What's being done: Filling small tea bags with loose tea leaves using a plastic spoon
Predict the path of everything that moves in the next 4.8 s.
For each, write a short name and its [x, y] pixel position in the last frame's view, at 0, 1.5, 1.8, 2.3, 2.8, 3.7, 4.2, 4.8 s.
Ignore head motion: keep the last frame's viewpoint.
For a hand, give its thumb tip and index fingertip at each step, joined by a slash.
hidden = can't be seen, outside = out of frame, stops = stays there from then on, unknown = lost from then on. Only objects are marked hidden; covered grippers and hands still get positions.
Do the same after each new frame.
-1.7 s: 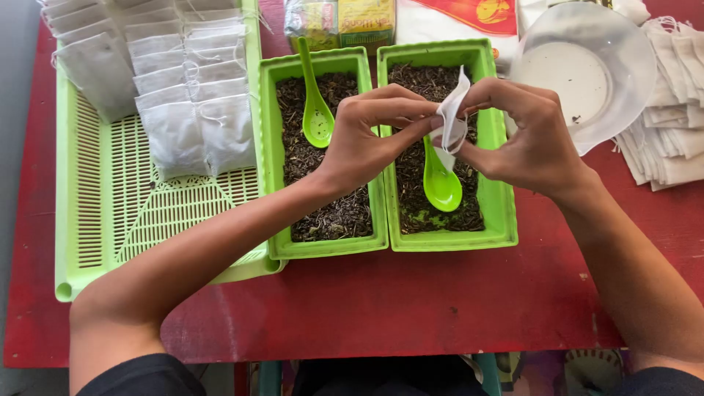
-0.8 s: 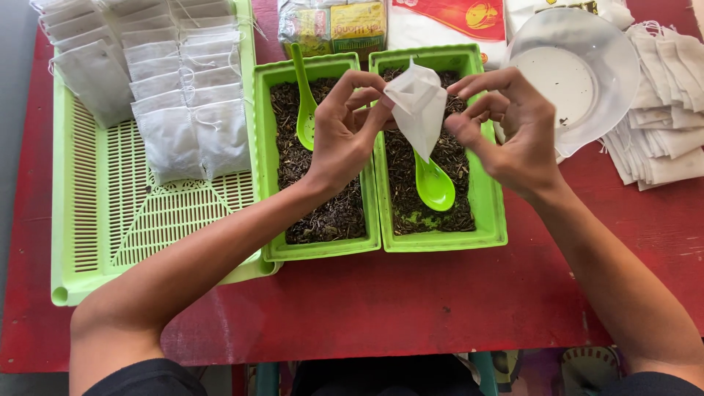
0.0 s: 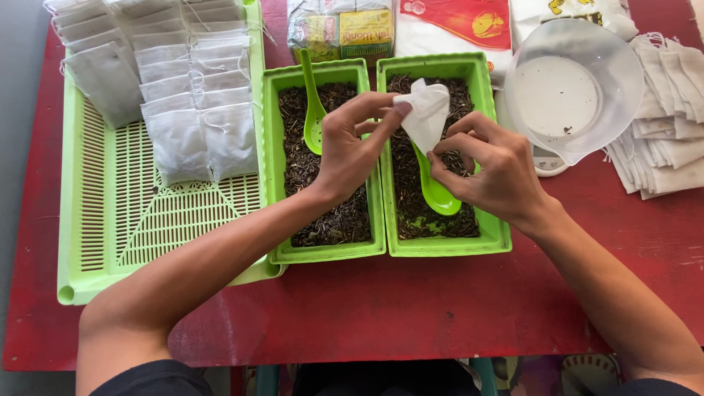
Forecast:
white drawstring tea bag: [425, 114] [458, 133] [433, 153] [445, 131] [435, 139] [420, 97] [403, 96] [416, 105]
green plastic spoon: [433, 184] [433, 184] [433, 184] [433, 184] [433, 184] [422, 175] [444, 175] [482, 124]
left hand: [402, 109]/[406, 96] [424, 147]/[430, 126] [440, 166]/[444, 139] [422, 135]/[429, 126] [427, 143]/[433, 132] [398, 103]/[402, 88] [383, 101]/[378, 93] [401, 114]/[404, 96]
right hand: [437, 151]/[438, 154] [482, 127]/[477, 125] [450, 168]/[448, 170] [448, 166]/[454, 157] [439, 163]/[439, 160] [421, 178]/[422, 156] [439, 163]/[440, 153] [485, 119]/[479, 102]

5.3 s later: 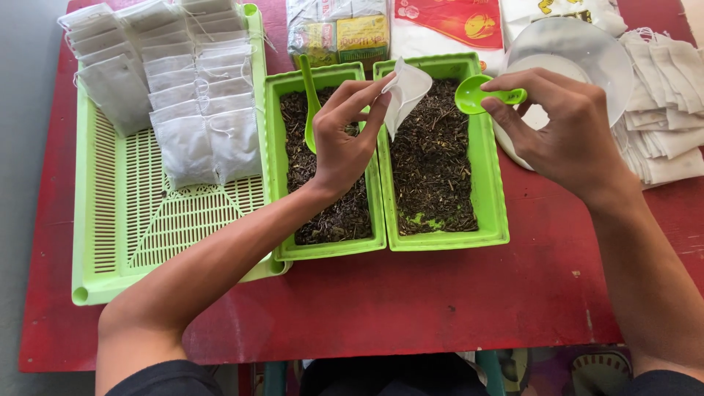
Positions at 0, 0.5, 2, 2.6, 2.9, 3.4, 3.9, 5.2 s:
white drawstring tea bag: [405, 95] [404, 100] [406, 104] [407, 103] [410, 105] [423, 117] [426, 127] [425, 130]
green plastic spoon: [487, 96] [472, 87] [457, 79] [465, 89] [490, 71] [528, 71] [504, 87] [492, 91]
left hand: [388, 100]/[390, 76] [388, 102]/[392, 89] [389, 102]/[393, 93] [389, 102]/[395, 88] [393, 104]/[397, 90] [411, 119]/[407, 112] [418, 123]/[409, 120] [416, 122]/[411, 123]
right hand: [485, 102]/[491, 94] [475, 105]/[476, 89] [467, 110]/[457, 86] [463, 111]/[466, 81] [493, 81]/[499, 65] [535, 74]/[547, 54] [505, 100]/[518, 84] [490, 107]/[500, 96]

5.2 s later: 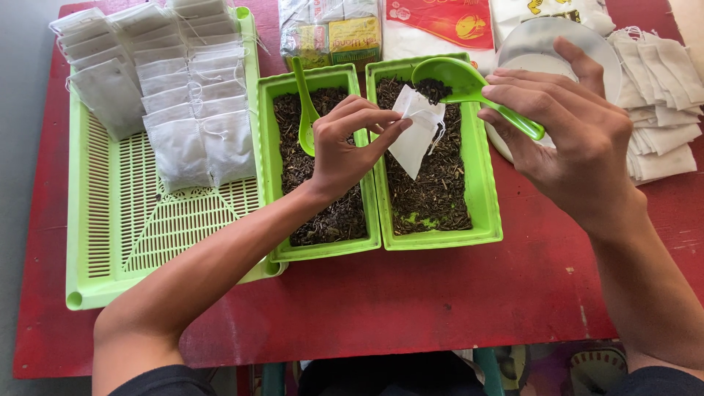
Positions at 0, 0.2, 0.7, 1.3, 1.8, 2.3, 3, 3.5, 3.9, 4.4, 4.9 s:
white drawstring tea bag: [416, 130] [416, 130] [416, 130] [416, 131] [408, 115] [398, 100] [403, 100] [385, 101] [385, 102] [392, 102] [400, 107]
green plastic spoon: [476, 90] [476, 89] [475, 90] [473, 92] [484, 82] [474, 114] [472, 128] [471, 110] [444, 108] [438, 105] [475, 81]
left hand: [407, 122]/[402, 123] [408, 124]/[403, 123] [408, 124]/[403, 123] [408, 124]/[403, 123] [395, 114]/[393, 107] [383, 105]/[378, 93] [385, 109]/[388, 89] [369, 96]/[370, 83] [371, 96]/[372, 84] [372, 96]/[374, 88] [385, 105]/[382, 95]
right hand: [479, 107]/[488, 96] [478, 105]/[487, 97] [476, 107]/[488, 101] [474, 112]/[479, 103] [483, 98]/[496, 88] [480, 123]/[488, 93] [477, 141]/[475, 95] [478, 122]/[483, 103] [450, 128]/[455, 104] [442, 119]/[441, 112] [485, 84]/[497, 66]

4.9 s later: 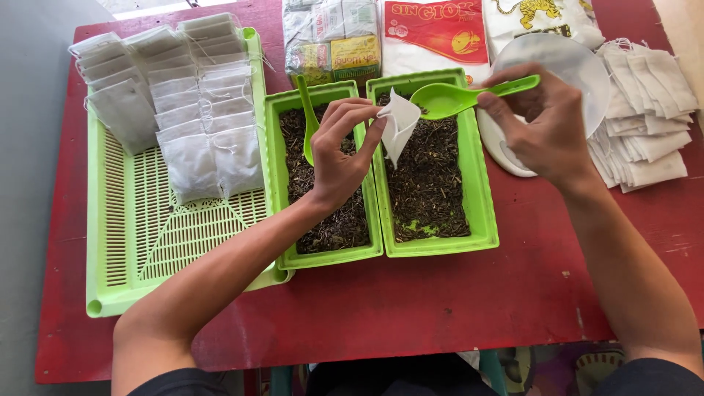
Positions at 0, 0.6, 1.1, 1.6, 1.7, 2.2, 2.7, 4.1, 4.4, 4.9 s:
white drawstring tea bag: [398, 123] [411, 136] [412, 142] [386, 110] [387, 112] [384, 110] [375, 109] [370, 119] stops
green plastic spoon: [468, 98] [477, 111] [451, 121] [466, 96] [462, 94] [443, 97] [429, 98] [437, 91] [427, 93] [420, 98]
left hand: [384, 122]/[381, 113] [403, 135]/[399, 125] [401, 137]/[402, 129] [368, 114]/[366, 100] [370, 113]/[367, 103] [362, 109]/[365, 99] [355, 110]/[359, 98] [350, 110]/[353, 103] stops
right hand: [477, 101]/[487, 85] [483, 130]/[491, 115] [466, 158]/[458, 146] [478, 115]/[473, 105] [472, 114]/[469, 103] [456, 113]/[442, 108] [441, 119]/[431, 114] [450, 116]/[443, 104] [439, 117]/[434, 104] [437, 119]/[425, 103]

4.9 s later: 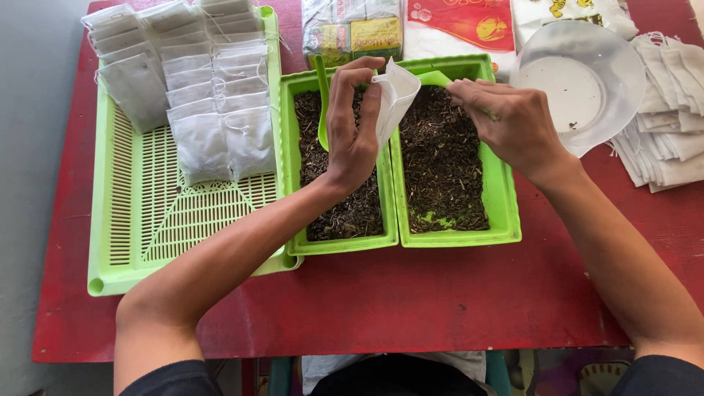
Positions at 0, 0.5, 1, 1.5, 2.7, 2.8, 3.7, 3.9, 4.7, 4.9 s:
white drawstring tea bag: [395, 98] [398, 98] [412, 94] [423, 105] [425, 105] [428, 110] [442, 116] stops
green plastic spoon: [443, 82] [449, 89] [508, 69] [495, 81] [501, 77] [517, 67] [520, 80] [538, 71] [530, 81] [529, 81]
left hand: [375, 87]/[378, 82] [381, 87]/[383, 82] [397, 92]/[393, 88] [409, 103]/[404, 97] [409, 103]/[411, 95] [413, 107]/[412, 96] [427, 116]/[430, 99] [427, 115]/[429, 99] [424, 113]/[424, 103] [421, 110]/[424, 102]
right hand: [460, 105]/[449, 87] [475, 108]/[462, 87] [528, 60]/[533, 58] [509, 78]/[508, 71] [512, 66]/[519, 61] [533, 54]/[540, 48] [525, 101]/[528, 98] [544, 79]/[562, 67] [539, 92]/[568, 73] [535, 81]/[552, 74]

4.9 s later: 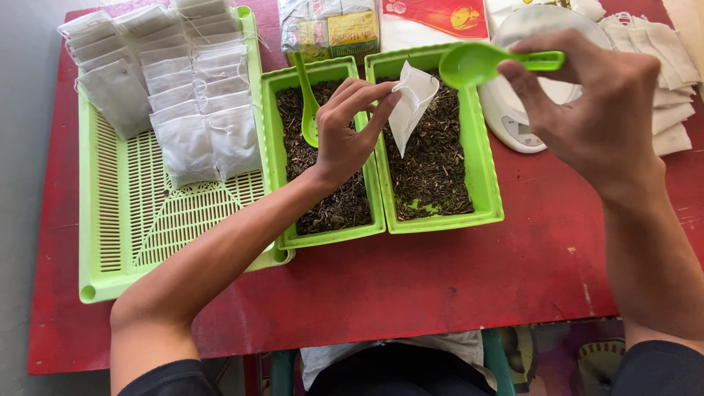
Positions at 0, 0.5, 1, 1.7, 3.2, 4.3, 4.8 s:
green plastic spoon: [495, 63] [495, 62] [506, 48] [484, 65] [477, 78] [473, 68] [535, 50]
right hand: [500, 62]/[516, 54] [506, 57]/[526, 47] [516, 49]/[537, 39] [495, 56]/[509, 43] [482, 76]/[493, 66] [477, 67]/[484, 52] [559, 17]/[560, 34]

